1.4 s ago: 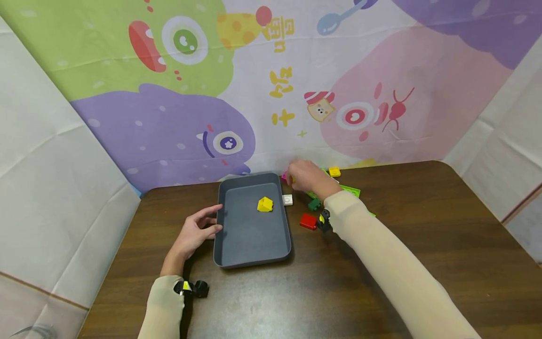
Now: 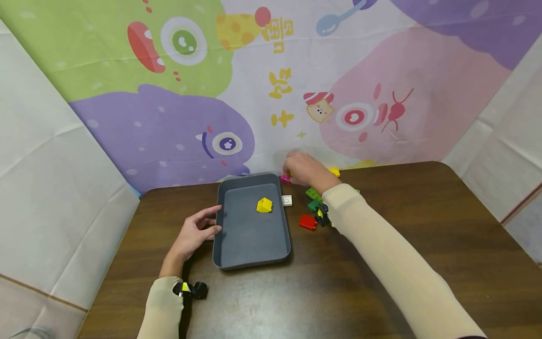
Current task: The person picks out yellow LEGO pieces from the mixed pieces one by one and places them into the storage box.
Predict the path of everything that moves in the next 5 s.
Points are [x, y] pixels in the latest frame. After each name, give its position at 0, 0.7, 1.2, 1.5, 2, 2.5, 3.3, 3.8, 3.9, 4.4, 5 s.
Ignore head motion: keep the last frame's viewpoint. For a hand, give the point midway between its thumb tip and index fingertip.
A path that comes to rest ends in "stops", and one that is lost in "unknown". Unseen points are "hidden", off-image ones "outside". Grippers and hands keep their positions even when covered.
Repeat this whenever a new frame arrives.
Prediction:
small yellow LEGO brick: [290, 175] [287, 177] hidden hidden hidden hidden hidden hidden hidden hidden [256, 216]
right hand: [287, 179] [285, 182] [282, 184] [277, 184] [271, 189] [267, 194] [258, 202] [255, 206] [254, 206] [253, 210] [255, 218]

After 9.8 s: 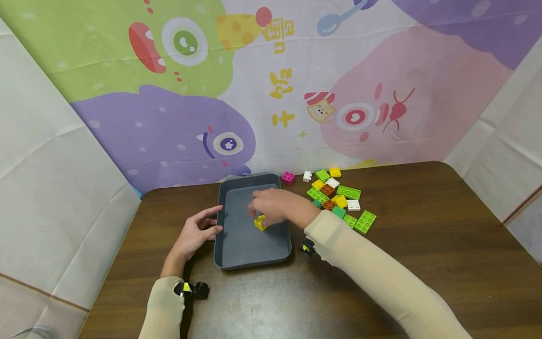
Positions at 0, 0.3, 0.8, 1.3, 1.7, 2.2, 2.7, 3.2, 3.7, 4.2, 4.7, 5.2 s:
right hand: [256, 219] [258, 220] [262, 218] [270, 217] [275, 215] [285, 209] [294, 206] [305, 198] [314, 195] [323, 191] [327, 197] [327, 200]

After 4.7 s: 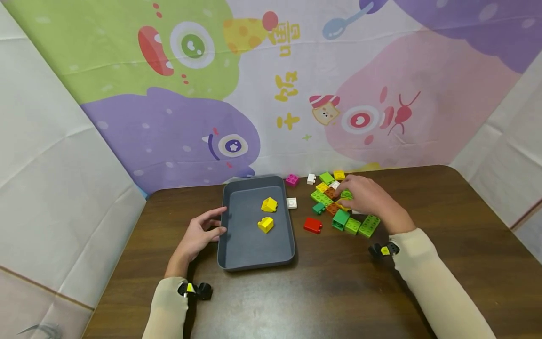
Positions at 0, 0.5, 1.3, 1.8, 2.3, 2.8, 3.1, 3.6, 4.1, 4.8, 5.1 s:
flat yellow LEGO piece: [343, 204] [343, 204] [344, 200] [344, 200] [343, 200] [343, 200] [343, 199] [343, 198] stops

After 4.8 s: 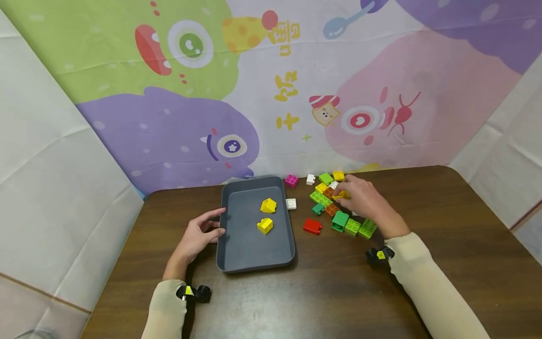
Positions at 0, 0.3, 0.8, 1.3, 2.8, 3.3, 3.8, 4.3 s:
flat yellow LEGO piece: [341, 195] [341, 195] [341, 185] [340, 187] [323, 187] [318, 188] [310, 188] [302, 189]
right hand: [329, 198] [329, 198] [330, 189] [329, 190] [313, 192] [308, 192] [302, 192] [294, 194]

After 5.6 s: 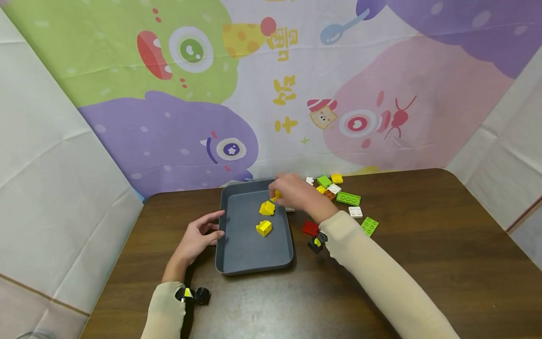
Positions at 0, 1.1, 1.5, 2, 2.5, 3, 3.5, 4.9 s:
flat yellow LEGO piece: [277, 196] [259, 202] [252, 204] [247, 207] [247, 212] [249, 218] stops
right hand: [271, 199] [255, 206] [249, 208] [244, 209] [244, 215] [245, 219] stops

